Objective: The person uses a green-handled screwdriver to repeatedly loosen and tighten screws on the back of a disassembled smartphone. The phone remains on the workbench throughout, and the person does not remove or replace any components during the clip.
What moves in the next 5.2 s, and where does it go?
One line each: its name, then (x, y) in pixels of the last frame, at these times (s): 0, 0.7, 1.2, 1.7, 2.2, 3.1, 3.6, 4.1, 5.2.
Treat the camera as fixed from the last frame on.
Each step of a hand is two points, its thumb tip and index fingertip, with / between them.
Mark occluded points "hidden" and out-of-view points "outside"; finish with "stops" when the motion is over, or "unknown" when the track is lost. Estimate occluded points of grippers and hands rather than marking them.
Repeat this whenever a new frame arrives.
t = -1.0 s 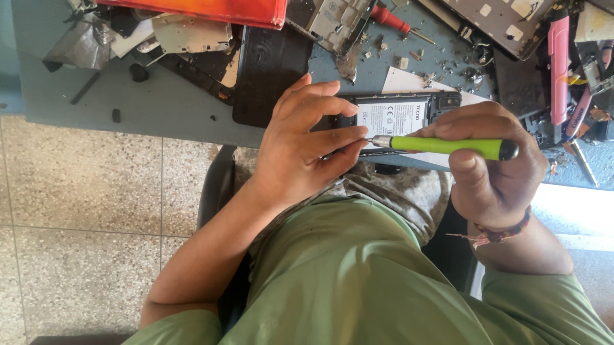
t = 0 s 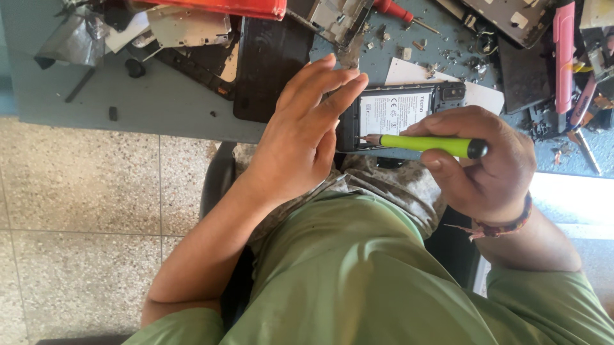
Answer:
green-handled screwdriver: (425, 144) (426, 146) (422, 148) (421, 147) (419, 150) (396, 155) (374, 143) (373, 139) (378, 142)
left hand: (326, 126)/(359, 80) (308, 121)/(306, 62) (316, 117)/(322, 77) (331, 108)/(346, 67) (329, 110)/(346, 71) (334, 111)/(353, 74) (337, 110)/(360, 81) stops
right hand: (423, 145)/(439, 123) (412, 168)/(428, 137) (413, 171)/(428, 140) (422, 151)/(451, 111) (421, 154)/(448, 119) (405, 171)/(399, 146) (407, 176)/(388, 151) (395, 167)/(388, 140) (384, 171)/(398, 138)

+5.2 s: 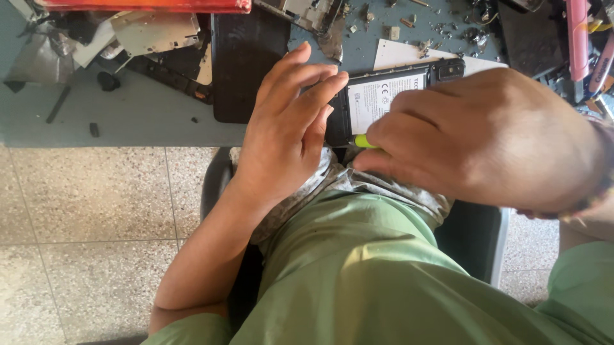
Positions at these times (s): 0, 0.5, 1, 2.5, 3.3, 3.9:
right hand: (375, 173)/(387, 136) (395, 179)/(378, 154) (390, 175)/(378, 146) (386, 170)/(373, 142) (382, 169)/(389, 142) (395, 171)/(379, 141)

